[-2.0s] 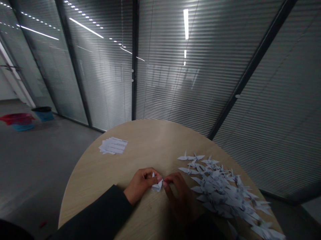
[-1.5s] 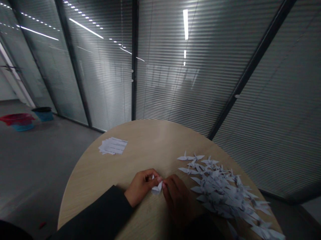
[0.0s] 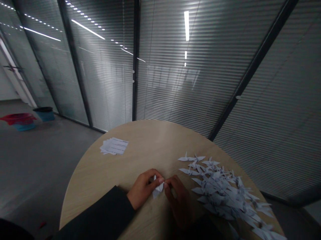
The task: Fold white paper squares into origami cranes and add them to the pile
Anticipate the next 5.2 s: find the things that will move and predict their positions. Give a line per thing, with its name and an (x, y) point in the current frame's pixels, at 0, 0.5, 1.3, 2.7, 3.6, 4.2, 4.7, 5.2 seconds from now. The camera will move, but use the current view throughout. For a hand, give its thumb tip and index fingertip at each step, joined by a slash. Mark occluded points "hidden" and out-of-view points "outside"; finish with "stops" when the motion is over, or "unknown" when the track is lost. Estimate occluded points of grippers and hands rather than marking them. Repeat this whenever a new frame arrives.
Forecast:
white origami crane: (159, 188) (159, 186) (162, 185) (164, 175) (170, 170) (181, 161) (184, 161) (184, 161)
left hand: (163, 179)/(162, 182) (161, 178)/(161, 168) (169, 197)/(166, 185) (160, 175)/(156, 167) (153, 163)/(150, 160) (154, 164)/(151, 161) stops
right hand: (166, 183)/(164, 189) (167, 181)/(164, 185) (172, 181)/(169, 188) (174, 178)/(173, 187) (176, 174)/(176, 181) (185, 163)/(184, 167) (189, 163)/(188, 167) (188, 161)/(189, 164)

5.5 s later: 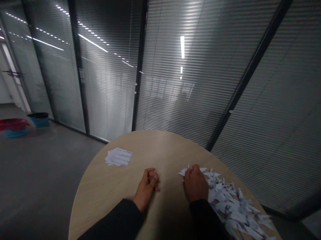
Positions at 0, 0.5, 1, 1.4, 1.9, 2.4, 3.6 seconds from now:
left hand: (159, 174)/(155, 171) (159, 182)/(159, 173) (157, 188)/(158, 175) stops
right hand: (189, 169)/(189, 171) (169, 186)/(169, 176) (164, 192)/(166, 179) stops

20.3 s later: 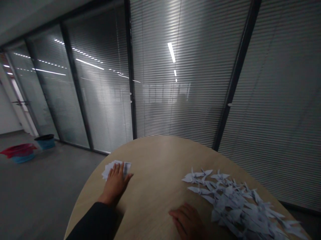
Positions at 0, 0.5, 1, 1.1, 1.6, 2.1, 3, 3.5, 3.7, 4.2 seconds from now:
white paper square: (122, 169) (127, 168) (132, 167) (131, 165) (162, 189) (168, 193) (169, 185) (169, 187) (172, 193) (174, 200)
left hand: (130, 174)/(124, 164) (130, 174)/(126, 168) (128, 170)/(130, 174) (128, 168)/(130, 169) (156, 178)/(158, 188) (160, 186)/(161, 195) (156, 184)/(156, 185) (157, 181)/(156, 186) (161, 186)/(160, 189) (173, 204)/(164, 185)
right hand: (176, 215)/(170, 215) (176, 214)/(169, 216) (176, 213)/(170, 215) (176, 213)/(170, 215) (182, 200)/(185, 187) (184, 196)/(181, 202) (186, 197)/(182, 197) (177, 202)/(179, 206) (175, 205)/(179, 205) (177, 207)/(181, 199)

